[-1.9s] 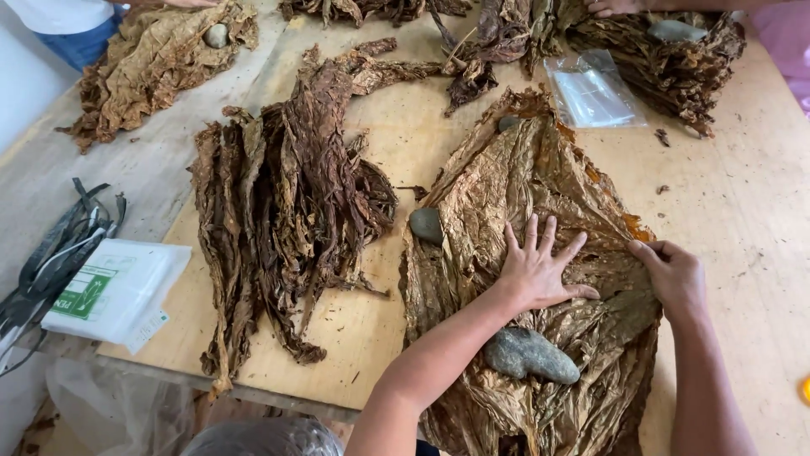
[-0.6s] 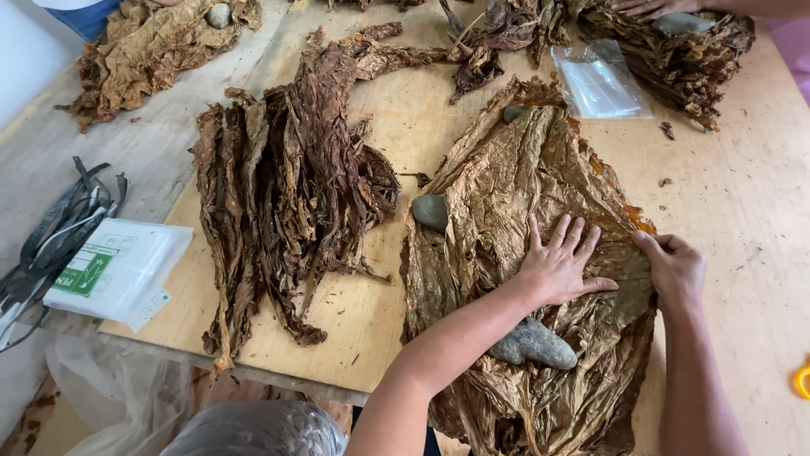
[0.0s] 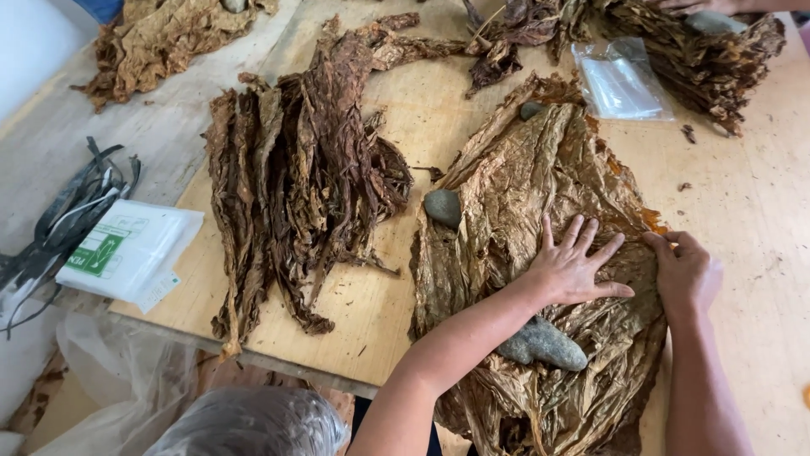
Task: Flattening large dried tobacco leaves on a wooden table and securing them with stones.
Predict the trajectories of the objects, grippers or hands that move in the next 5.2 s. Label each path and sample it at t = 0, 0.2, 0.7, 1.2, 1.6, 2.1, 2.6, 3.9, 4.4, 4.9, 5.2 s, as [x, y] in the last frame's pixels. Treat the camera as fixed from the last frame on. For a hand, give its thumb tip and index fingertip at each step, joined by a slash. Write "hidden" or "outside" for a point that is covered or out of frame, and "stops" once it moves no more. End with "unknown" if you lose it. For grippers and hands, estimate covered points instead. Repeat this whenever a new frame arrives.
large spread tobacco leaf: [544, 260] [543, 256] [545, 268] [531, 278] [534, 275] [530, 274] [552, 264] [555, 289] [549, 284] stops
rough angular gray stone: hidden hidden hidden [652, 260] [690, 238] [653, 255] [633, 259] stops
left hand: [628, 293]/[623, 233] [628, 294]/[626, 232] [632, 290]/[620, 231] [627, 292]/[613, 233] [633, 294]/[616, 236] [627, 296]/[609, 246] [626, 303]/[612, 222] [571, 286]/[548, 235] [573, 283]/[543, 233] stops
right hand: [649, 231]/[658, 237] [646, 228]/[659, 235] [671, 248]/[668, 241] [657, 270]/[636, 233] [669, 259]/[694, 222] [645, 282]/[652, 236] [617, 282]/[632, 246] [594, 352]/[629, 305] [592, 349]/[626, 307] [598, 347]/[627, 308] [603, 345]/[628, 308]

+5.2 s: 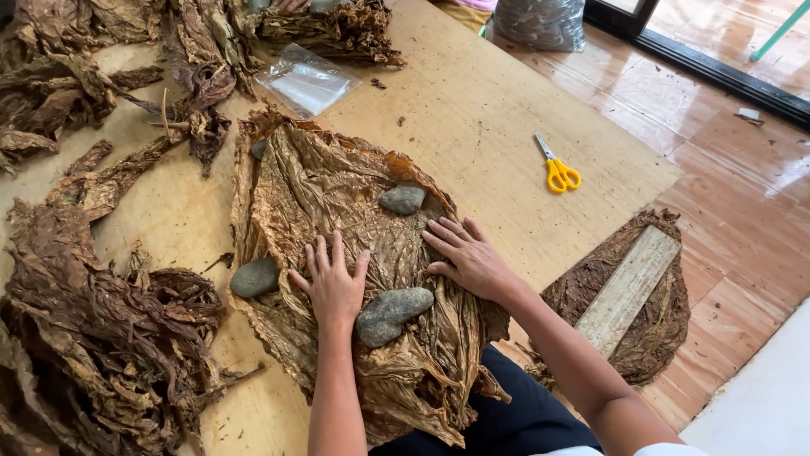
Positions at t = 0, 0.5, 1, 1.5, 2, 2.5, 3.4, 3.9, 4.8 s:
large spread tobacco leaf: [361, 266] [359, 272] [356, 265] [361, 252] [348, 263] [362, 260] [347, 268] [359, 271] [347, 277]
smooth oval gray stone: [254, 277] [254, 277] [254, 277] [248, 281] [221, 222] [283, 229] [262, 279] stops
left hand: [369, 251]/[338, 234] [359, 260]/[341, 239] [361, 283]/[326, 259] [342, 294]/[335, 279] [248, 272]/[259, 282] [252, 267]/[245, 266] [234, 303]/[227, 294] [296, 334]/[305, 326] [300, 372]/[275, 355]
right hand: [425, 272]/[419, 234] [433, 260]/[421, 237] [321, 265]/[309, 262] [266, 292]/[236, 266] [233, 228]/[227, 194] [288, 222]/[289, 207] [307, 285]/[295, 258] [393, 352]/[374, 332] [402, 386]/[388, 371]

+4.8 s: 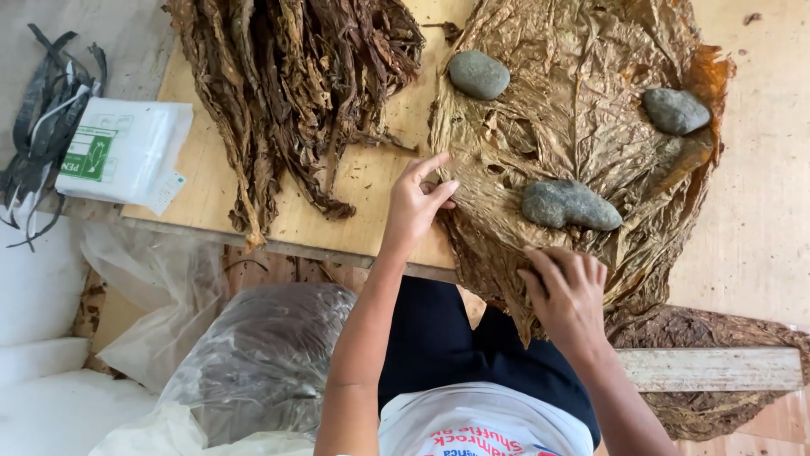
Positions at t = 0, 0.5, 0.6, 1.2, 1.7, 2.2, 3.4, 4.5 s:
large spread tobacco leaf: [576, 139] [570, 149] [570, 151] [570, 148] [568, 144] [567, 151] [572, 164] [579, 143]
long speckled gray stone: [571, 205] [571, 205] [571, 205] [585, 208] [581, 201] [583, 204] [580, 238] [554, 225]
left hand: [455, 185]/[445, 153] [452, 192]/[438, 159] [455, 187]/[441, 153] [602, 224]/[611, 195] [598, 223]/[607, 184] [596, 224]/[608, 186] [588, 261]/[616, 245] [458, 166]/[444, 167]
right hand: [524, 270]/[528, 249] [554, 285]/[549, 273] [550, 298]/[544, 282] [649, 218]/[654, 210] [632, 218]/[633, 196] [651, 221]/[651, 212] [555, 305]/[558, 285] [497, 275]/[495, 245]

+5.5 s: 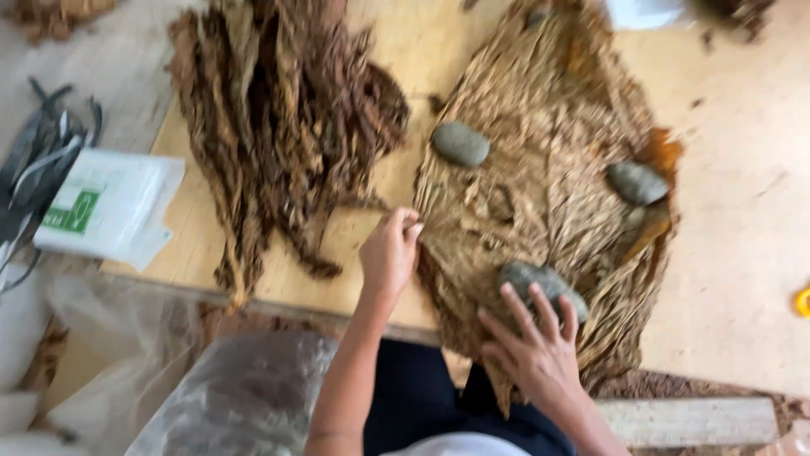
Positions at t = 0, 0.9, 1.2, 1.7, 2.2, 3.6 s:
large spread tobacco leaf: [544, 203] [543, 188] [555, 173] [565, 147] [548, 163] [568, 134]
small dark gray stone: [537, 16] [546, 5] outside hidden hidden hidden
left hand: [416, 226]/[414, 222] [547, 23]/[538, 16] [556, 20]/[536, 50] [515, 12]/[501, 16] [559, 29]/[551, 16] [511, 2]/[506, 7]
right hand: [483, 346]/[483, 313] [549, 66]/[570, 58] [572, 11]/[580, 8] outside [552, 25]/[552, 22] outside

